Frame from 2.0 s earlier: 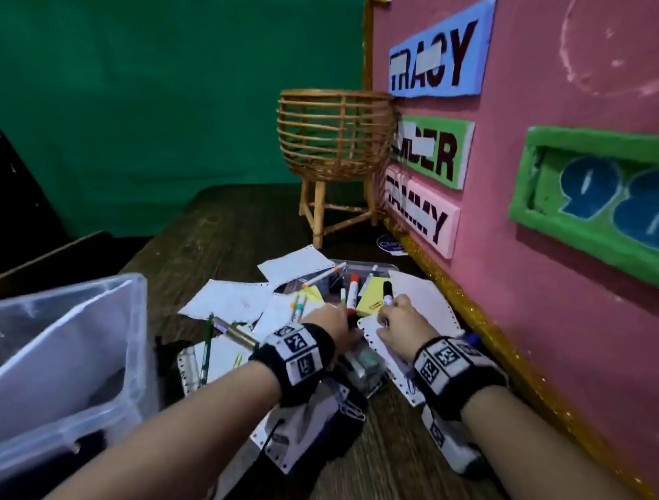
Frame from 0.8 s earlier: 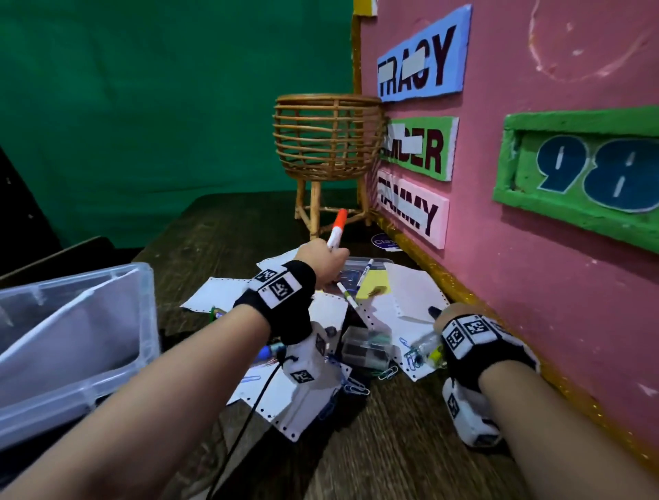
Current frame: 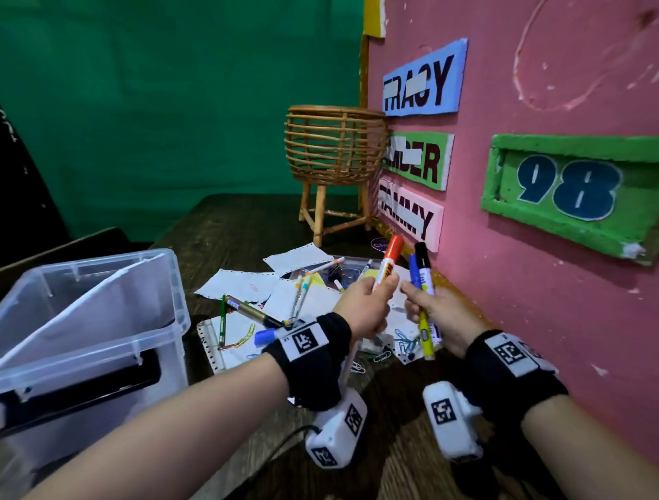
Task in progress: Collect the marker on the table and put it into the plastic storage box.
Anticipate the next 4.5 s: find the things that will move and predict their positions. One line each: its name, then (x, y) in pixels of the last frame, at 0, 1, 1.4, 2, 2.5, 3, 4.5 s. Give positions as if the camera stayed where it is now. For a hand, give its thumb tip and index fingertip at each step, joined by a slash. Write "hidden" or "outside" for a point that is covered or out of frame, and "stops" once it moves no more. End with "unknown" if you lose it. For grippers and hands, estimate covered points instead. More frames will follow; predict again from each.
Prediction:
white marker with orange-red cap: (387, 266) (388, 321) (381, 325) (402, 309) (372, 306) (392, 317) (392, 297)
white marker with black cap: (426, 287) (402, 302) (385, 299) (407, 289) (380, 293) (400, 307) (421, 268)
yellow marker with blue cap: (421, 309) (379, 358) (376, 299) hidden hidden (368, 301) (419, 249)
blue-capped marker: (270, 336) hidden hidden (318, 322) (356, 337) (404, 356) hidden
gold marker with black cap: (253, 312) (253, 312) (253, 312) (253, 312) (253, 312) hidden (381, 290)
left hand: (396, 271)/(390, 297) (306, 247)/(299, 247) (358, 248)/(356, 274) (308, 338)/(290, 328) (348, 332)/(357, 319) (289, 286)/(293, 281) (396, 324)/(395, 336)
right hand: (400, 283)/(406, 297) (353, 327)/(348, 296) (345, 331)/(353, 324) (382, 308)/(385, 312) (348, 333)/(364, 314) (377, 336)/(389, 331) (375, 274)/(381, 277)

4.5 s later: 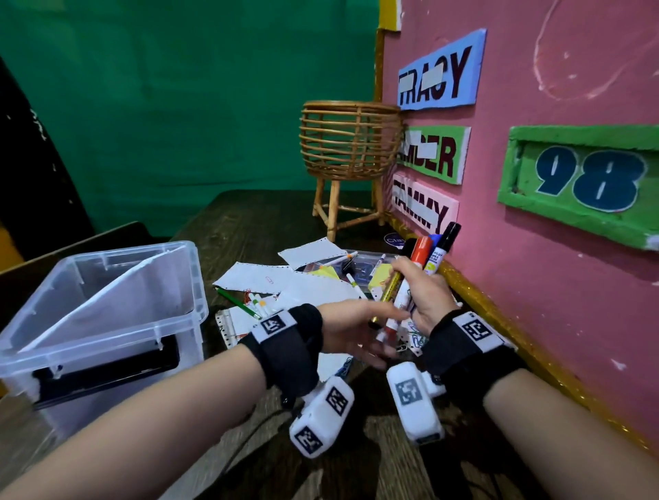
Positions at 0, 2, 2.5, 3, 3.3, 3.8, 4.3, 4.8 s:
white marker with orange-red cap: (406, 289) hidden (186, 384) hidden hidden hidden hidden hidden
bunch of thin white markers: (313, 279) (313, 279) (313, 279) (256, 304) (258, 302) (310, 316) (302, 346) (290, 361)
white pen with black tip: hidden (435, 316) (435, 316) (435, 316) (432, 321) (426, 327) (418, 331) (448, 314)

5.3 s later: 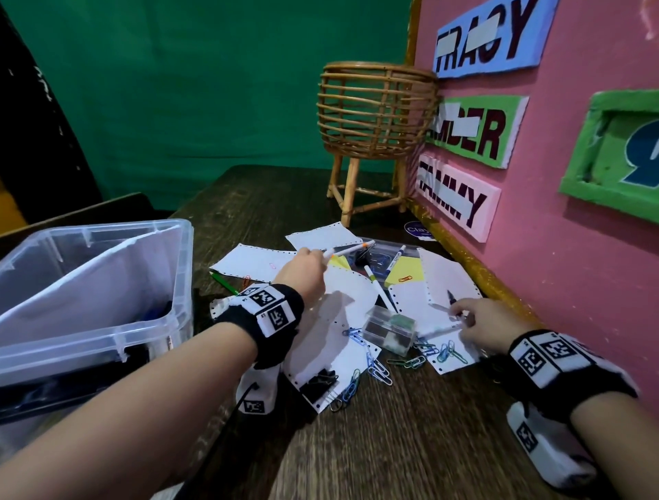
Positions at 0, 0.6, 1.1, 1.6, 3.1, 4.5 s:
green pen: (224, 282) (224, 282) (224, 282) (224, 282) hidden (467, 242)
bunch of thin white markers: (326, 256) (354, 264) (388, 287) (454, 283) (461, 261) (449, 250)
white pen with black tip: (457, 306) (448, 310) (442, 276) (465, 271) hidden hidden
left hand: (321, 267)/(318, 264) (353, 270)/(351, 275) (404, 262)/(416, 257) (429, 241)/(450, 273) (262, 317)/(269, 289) (396, 266)/(402, 261)
right hand: (468, 331)/(451, 317) (446, 324)/(453, 323) (431, 282)/(427, 280) (444, 291)/(452, 299) (469, 292)/(473, 280) (451, 269)/(463, 263)

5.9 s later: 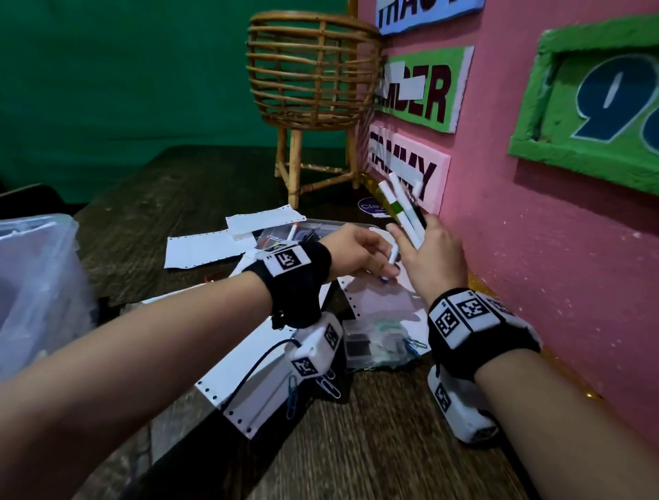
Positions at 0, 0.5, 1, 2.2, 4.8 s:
bunch of thin white markers: (403, 211) (396, 220) (396, 216) (354, 244) hidden
thin white marker with orange tip: (291, 233) (295, 228) (300, 227) (289, 341) hidden
left hand: (390, 275)/(393, 262) (294, 241)/(288, 246) (299, 239)/(288, 243) (331, 362)/(331, 332) unknown
right hand: (388, 223)/(409, 223) (388, 232)/(399, 219) (393, 226)/(403, 217) (302, 269)/(316, 262) unknown

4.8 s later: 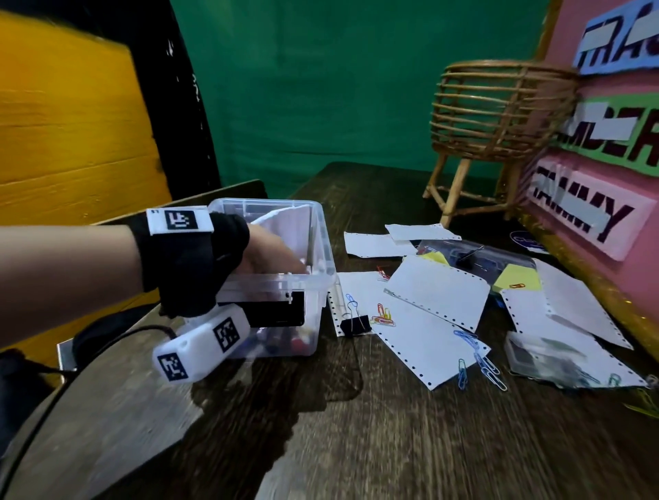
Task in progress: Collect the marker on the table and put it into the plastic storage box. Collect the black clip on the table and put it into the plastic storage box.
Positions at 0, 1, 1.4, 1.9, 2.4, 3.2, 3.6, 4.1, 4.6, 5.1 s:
black binder clip: (355, 325) (423, 350) (454, 362) (468, 309) (488, 323) (473, 336) (515, 312) (514, 289) (500, 301) hidden
black binder clip: (464, 262) (464, 262) (464, 262) (464, 262) (464, 262) (464, 262) (473, 261) (486, 260) (502, 258) (470, 342)

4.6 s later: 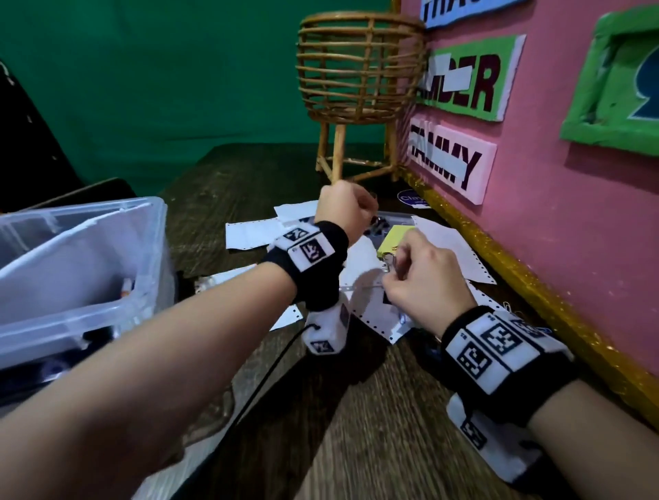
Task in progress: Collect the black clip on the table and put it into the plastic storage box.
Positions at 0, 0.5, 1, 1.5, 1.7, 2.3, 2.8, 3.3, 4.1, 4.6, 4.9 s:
black binder clip: (390, 264) hidden hidden hidden hidden hidden (381, 330) hidden hidden (376, 347) (374, 358)
black binder clip: (375, 224) (349, 327) (360, 293) (345, 314) (344, 342) (363, 318) hidden hidden (353, 333) (344, 364) (345, 371)
left hand: (369, 204)/(375, 206) (339, 308)/(358, 309) (339, 284)/(356, 272) (318, 275)/(328, 262) (339, 291)/(328, 285) (372, 315)/(379, 300) (380, 328)/(360, 293) (353, 340)/(350, 321) (360, 346)/(361, 330) (365, 336)/(371, 311) (375, 344)/(379, 322)
right hand: (392, 270)/(398, 267) (397, 310)/(382, 319) (345, 295)/(359, 297) (362, 312)/(341, 300) (356, 328)/(335, 319) (366, 316)/(370, 305) (369, 309)/(370, 307) (346, 317)/(355, 323) (377, 365)/(378, 309) (383, 354)/(358, 289) (370, 361)/(351, 303)

